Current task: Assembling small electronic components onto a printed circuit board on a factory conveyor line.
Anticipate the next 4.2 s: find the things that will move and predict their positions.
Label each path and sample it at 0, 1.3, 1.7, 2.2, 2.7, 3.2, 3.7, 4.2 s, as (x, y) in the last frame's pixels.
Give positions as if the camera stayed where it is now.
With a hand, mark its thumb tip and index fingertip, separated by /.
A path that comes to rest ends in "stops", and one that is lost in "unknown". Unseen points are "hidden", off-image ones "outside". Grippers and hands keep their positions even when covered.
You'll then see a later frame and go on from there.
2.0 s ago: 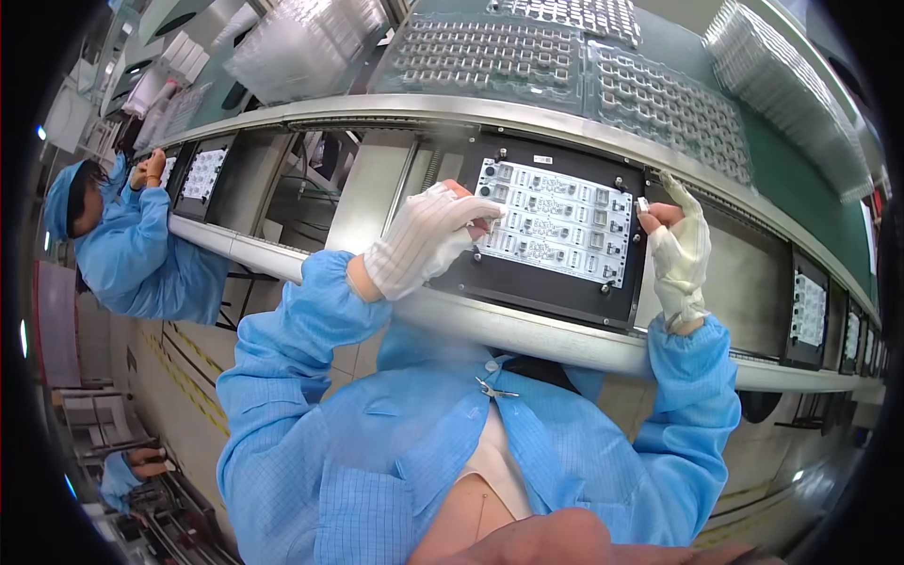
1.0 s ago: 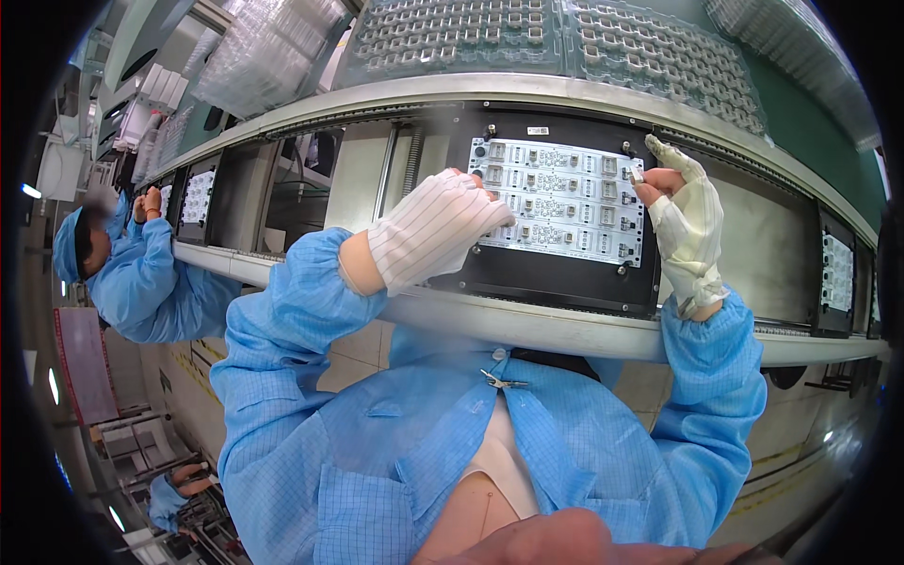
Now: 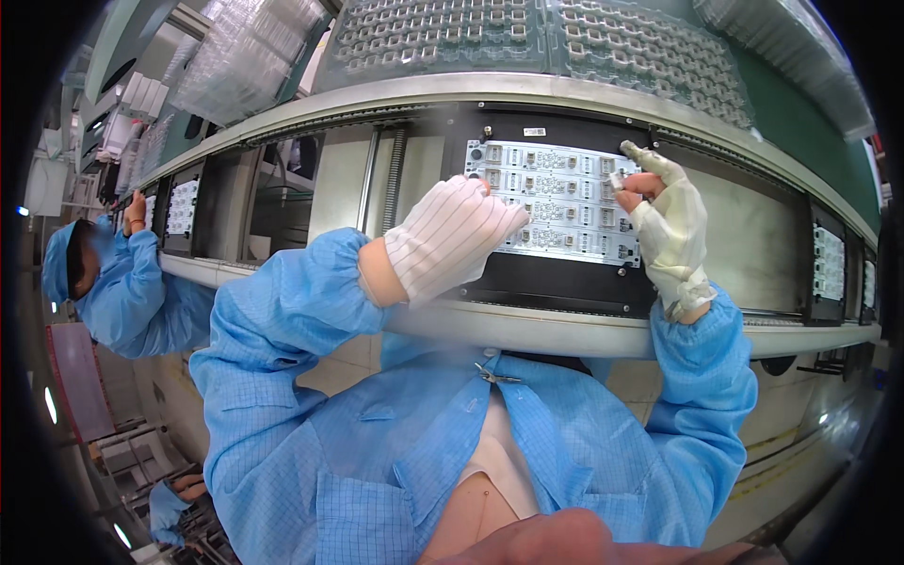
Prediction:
small square metal component: (616, 181) hidden (667, 257) stops
left hand: (484, 228)/(524, 213) (445, 264)/(467, 258) (396, 226)/(415, 226) (457, 171)/(482, 155) (471, 192)/(491, 179) (521, 211)/(529, 188) (490, 216)/(512, 200) (501, 240)/(523, 226)
right hand: (621, 198)/(632, 149) (621, 262)/(588, 217) (637, 219)/(617, 187) (564, 177)/(539, 149) (573, 199)/(551, 166) (610, 202)/(585, 167) (609, 242)/(579, 200) (613, 270)/(582, 234)

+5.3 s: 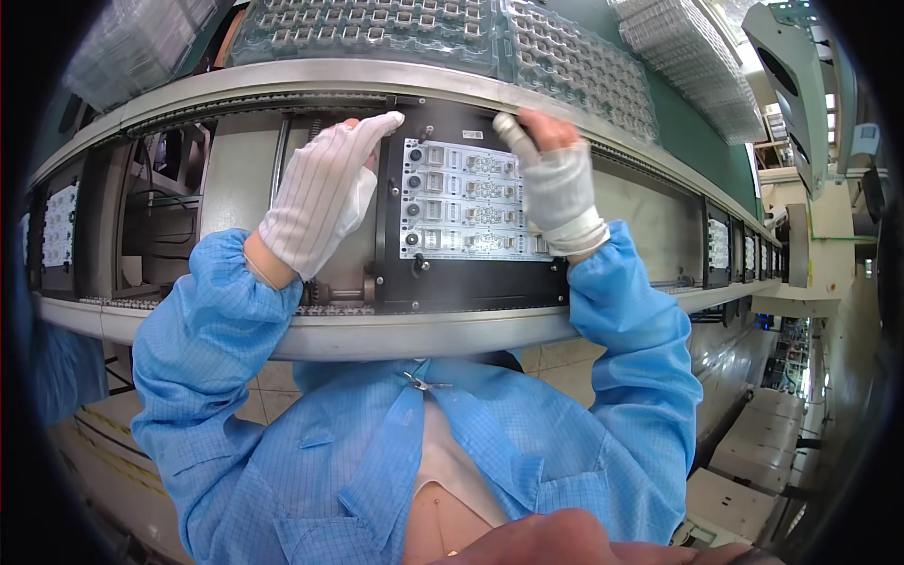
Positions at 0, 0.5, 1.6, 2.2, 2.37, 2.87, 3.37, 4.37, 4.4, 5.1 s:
black carrier with white circuit board: (473, 202) (484, 206) (512, 211) (519, 209) (512, 209) (692, 239) stops
black carrier with white circuit board: (59, 226) (59, 226) (59, 226) (59, 226) (59, 226) (59, 226) (59, 226) (59, 226) (59, 226) (80, 227)
left hand: (360, 163)/(395, 111) (378, 188)/(406, 141) (399, 182)/(416, 155) (448, 202)/(449, 196) (443, 201)/(451, 193) (439, 197)/(449, 190) (432, 186)/(440, 146) (171, 176)/(172, 172) (148, 182)/(149, 180) (124, 230)/(125, 235)
right hand: (533, 154)/(506, 113) (541, 164)/(522, 109) (458, 96)/(421, 66) (598, 148)/(611, 102) (591, 163)/(606, 121) (611, 192)/(627, 154) (604, 211)/(607, 176) (570, 242)/(572, 226) (582, 242)/(585, 227) (561, 225)/(546, 209)

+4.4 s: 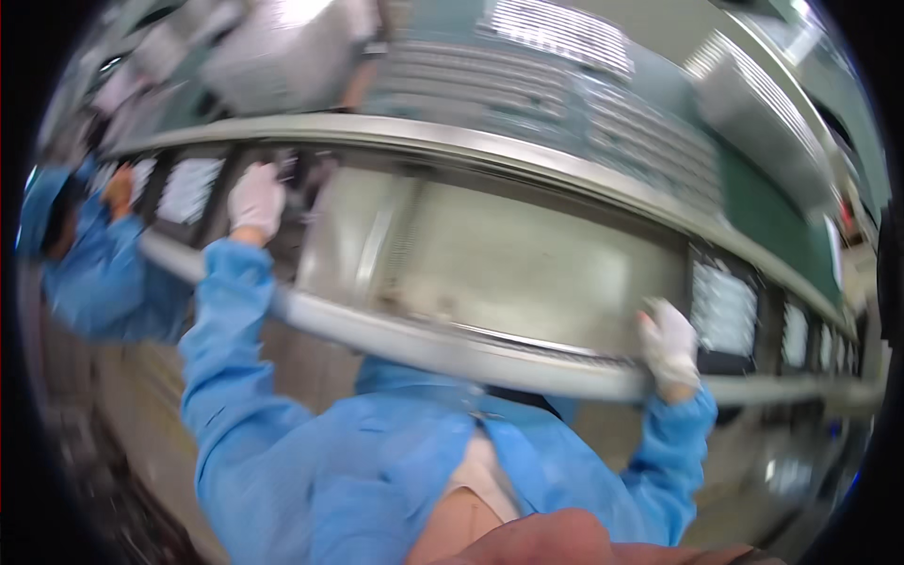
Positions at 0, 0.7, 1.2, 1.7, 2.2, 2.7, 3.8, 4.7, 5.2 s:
black carrier with white circuit board: (188, 191) (201, 193) (318, 211) (511, 251) stops
small square metal component: hidden hidden hidden hidden hidden hidden (604, 204) (567, 223) (568, 227)
small square metal component: hidden hidden hidden hidden hidden (483, 164) hidden (473, 208) (472, 206)
left hand: (274, 182)/(275, 180) (244, 209)/(244, 213) (393, 270)/(396, 260) (519, 164)/(541, 154) (487, 113)/(516, 101) (471, 166)/(498, 149) (456, 202)/(484, 195) (465, 208)/(489, 188) (450, 199)/(471, 177)
right hand: (640, 315)/(646, 301) (622, 296)/(611, 280) (606, 292)/(595, 273) (647, 244)/(656, 219) (662, 203)/(667, 177) (657, 164)/(644, 135) (612, 216)/(611, 185) (580, 236)/(558, 191) (583, 234)/(551, 202)

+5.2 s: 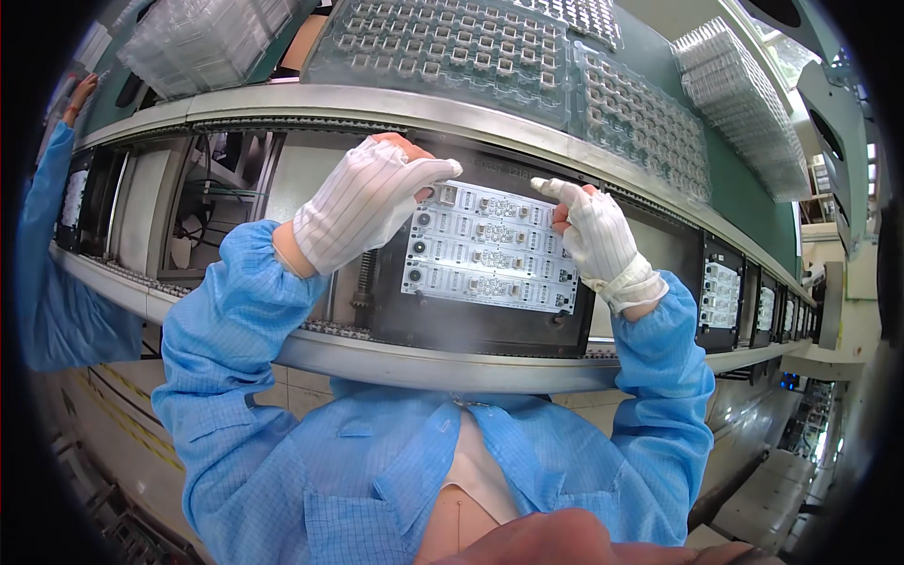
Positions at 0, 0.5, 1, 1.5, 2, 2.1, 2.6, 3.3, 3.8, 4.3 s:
small square metal component: hidden hidden hidden (625, 138) (599, 181) (597, 182) (589, 189) (560, 235) (556, 233) hidden
left hand: (423, 191)/(450, 167) (440, 70)/(460, 55) (440, 51)/(464, 36) (440, 222)/(465, 205) (437, 224)/(463, 209) (434, 225)/(463, 211) (435, 219)/(473, 208) (429, 215)/(461, 190) (413, 203)/(443, 185) (367, 85)/(387, 69)
right hand: (569, 223)/(538, 188) (564, 228)/(540, 186) (644, 138)/(636, 101) (635, 149)/(633, 110) (608, 194)/(613, 152) (606, 195)/(611, 153) (596, 204)/(600, 162) (573, 247)/(559, 199) (573, 246)/(544, 204) (569, 253)/(548, 216)

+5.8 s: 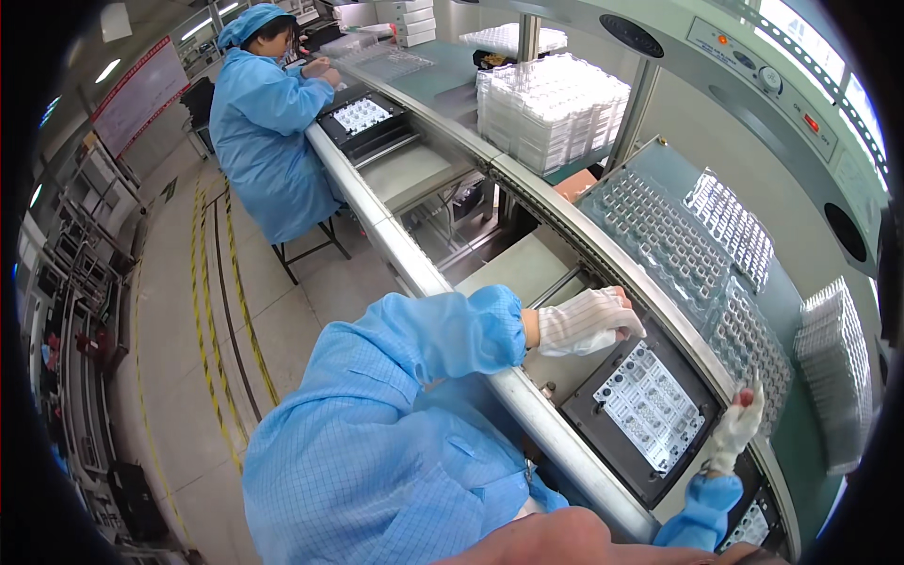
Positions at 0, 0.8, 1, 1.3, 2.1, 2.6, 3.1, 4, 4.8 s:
small square metal component: hidden hidden hidden hidden (712, 394) (706, 393) (676, 404) hidden (662, 425)
small square metal component: (626, 333) (619, 327) (618, 326) (615, 336) (605, 361) (609, 361) (610, 364) stops
left hand: (618, 337)/(637, 331) (613, 335)/(634, 320) (613, 333)/(634, 321) (606, 334)/(629, 325) (597, 362)/(612, 360) (596, 360)/(618, 361) (594, 368)/(610, 366) (603, 335)/(624, 335) (635, 237)/(651, 238)
right hand: (740, 394)/(756, 375) (710, 383)/(722, 374) (708, 379)/(721, 369) (725, 397)/(740, 387) (707, 400)/(721, 390) (702, 400)/(715, 391) (678, 410)/(701, 381) (665, 436)/(667, 401) (742, 404)/(751, 378)

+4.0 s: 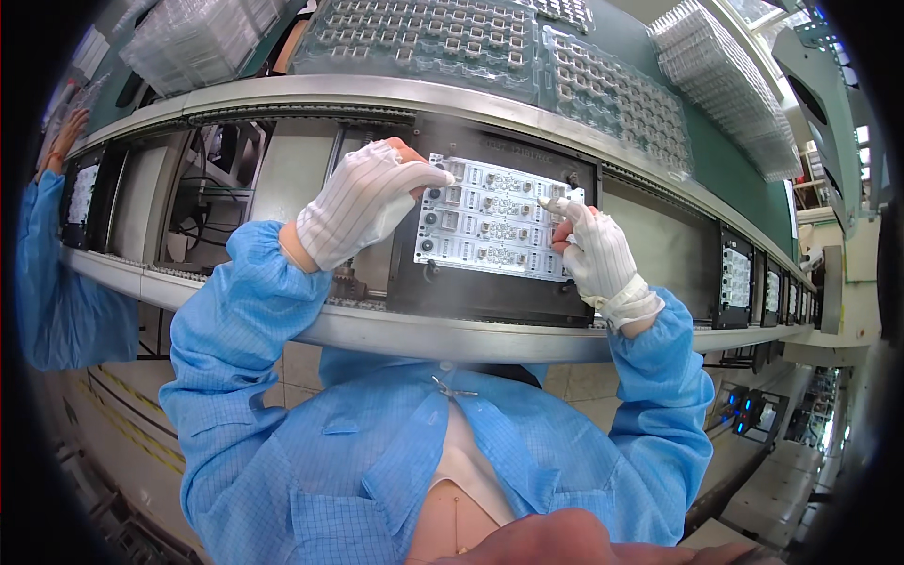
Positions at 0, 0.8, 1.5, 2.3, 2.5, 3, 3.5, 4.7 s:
small square metal component: hidden hidden (605, 164) (578, 190) (575, 198) (561, 261) hidden hidden
small square metal component: hidden (403, 53) hidden hidden hidden (455, 246) (455, 246) hidden
left hand: (414, 192)/(438, 176) (390, 51)/(411, 40) (447, 251)/(469, 239) (443, 253)/(475, 240) (443, 248)/(472, 237) (446, 202)/(469, 190) (411, 234)/(437, 224) (426, 182)/(453, 170)
right hand: (572, 245)/(549, 209) (641, 160)/(636, 130) (615, 174)/(613, 144) (588, 203)/(588, 170) (585, 214)/(583, 174) (574, 272)/(553, 228) (577, 269)/(551, 225) (521, 199)/(501, 169)

